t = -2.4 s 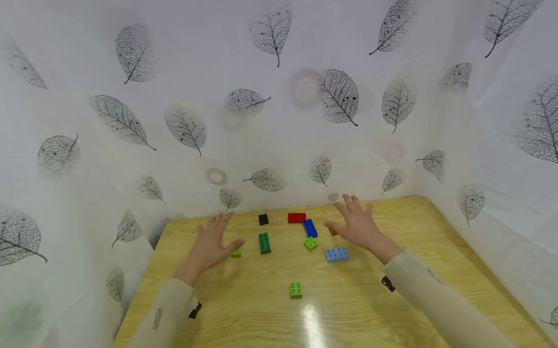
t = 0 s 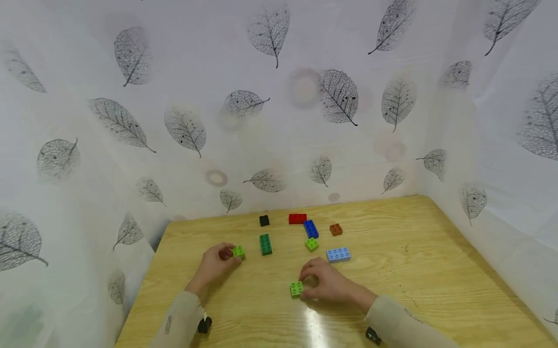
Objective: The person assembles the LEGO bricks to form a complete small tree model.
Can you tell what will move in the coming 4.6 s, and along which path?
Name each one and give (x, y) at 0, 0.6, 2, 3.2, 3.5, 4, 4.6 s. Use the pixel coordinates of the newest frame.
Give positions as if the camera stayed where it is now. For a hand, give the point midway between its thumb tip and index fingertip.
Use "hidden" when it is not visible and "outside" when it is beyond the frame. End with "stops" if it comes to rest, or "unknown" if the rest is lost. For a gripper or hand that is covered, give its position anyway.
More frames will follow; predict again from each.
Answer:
lime green square brick: (238, 252) (262, 257) (294, 280) stops
left hand: (238, 254) (260, 259) (293, 284) (296, 288) stops

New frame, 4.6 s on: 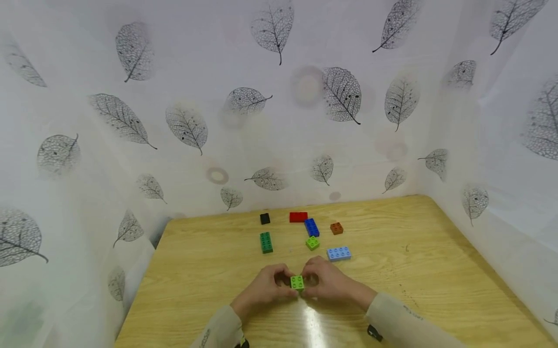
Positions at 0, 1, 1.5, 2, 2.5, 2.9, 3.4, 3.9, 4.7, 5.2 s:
lime green square brick: (312, 243) (313, 242) (313, 242) (312, 242) (312, 244) (307, 250) (305, 264) (299, 277) stops
right hand: (301, 288) (314, 245) (314, 245) (315, 244) (313, 246) (310, 252) (307, 267) (302, 280) (296, 283) (296, 284)

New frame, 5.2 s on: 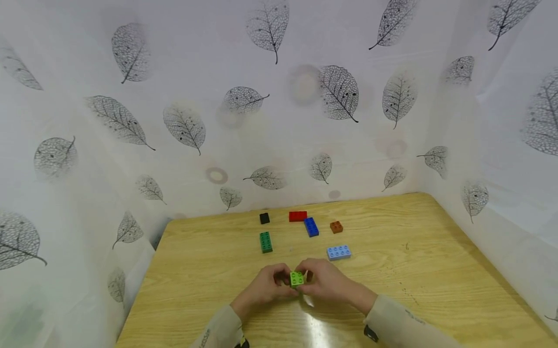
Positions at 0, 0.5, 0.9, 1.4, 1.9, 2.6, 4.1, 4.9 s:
dark green long brick: (266, 242) (266, 242) (266, 242) (266, 242) (266, 242) (265, 241) (266, 243) (271, 255)
left hand: (296, 288) (295, 287) (296, 287) (296, 285) (278, 259) (263, 240) (266, 245) (272, 257)

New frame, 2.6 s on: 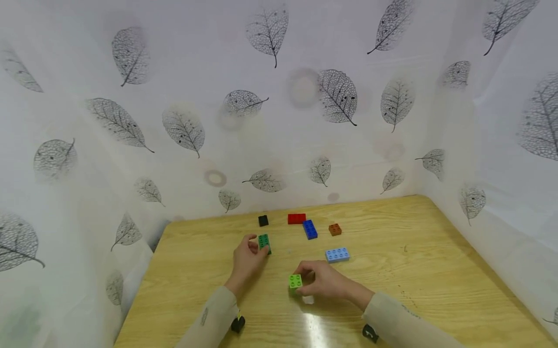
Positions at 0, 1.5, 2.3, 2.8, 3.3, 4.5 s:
dark green long brick: (264, 243) (265, 245) (270, 256) (274, 266) (276, 272) (282, 279)
left hand: (262, 242) (265, 246) (271, 259) (274, 268) (277, 274) (288, 281)

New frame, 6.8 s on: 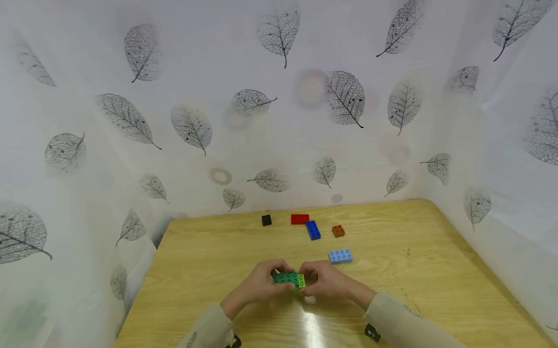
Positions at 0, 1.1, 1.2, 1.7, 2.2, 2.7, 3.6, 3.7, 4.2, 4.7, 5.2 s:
light blue long brick: (340, 256) (339, 256) (340, 255) (341, 255) (339, 256) (330, 260) (318, 269) (317, 270) (312, 273) stops
right hand: (297, 287) (328, 256) (331, 255) (334, 257) (332, 259) (323, 263) (310, 272) (309, 274) (305, 276) stops

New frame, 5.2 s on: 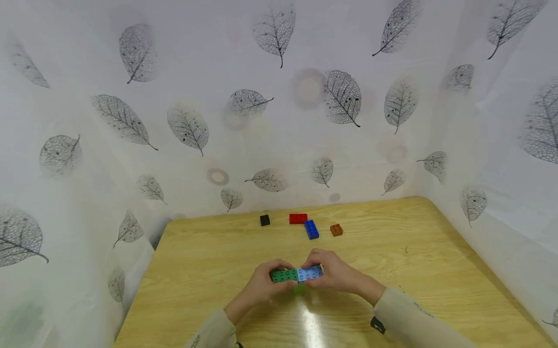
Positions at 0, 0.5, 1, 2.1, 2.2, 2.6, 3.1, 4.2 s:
dark blue long brick: (311, 229) (311, 229) (311, 229) (312, 228) (312, 228) (311, 228) (310, 232) (297, 246)
right hand: (302, 279) (302, 280) (302, 262) (310, 230) (310, 230) (313, 232) (313, 235) (302, 249)

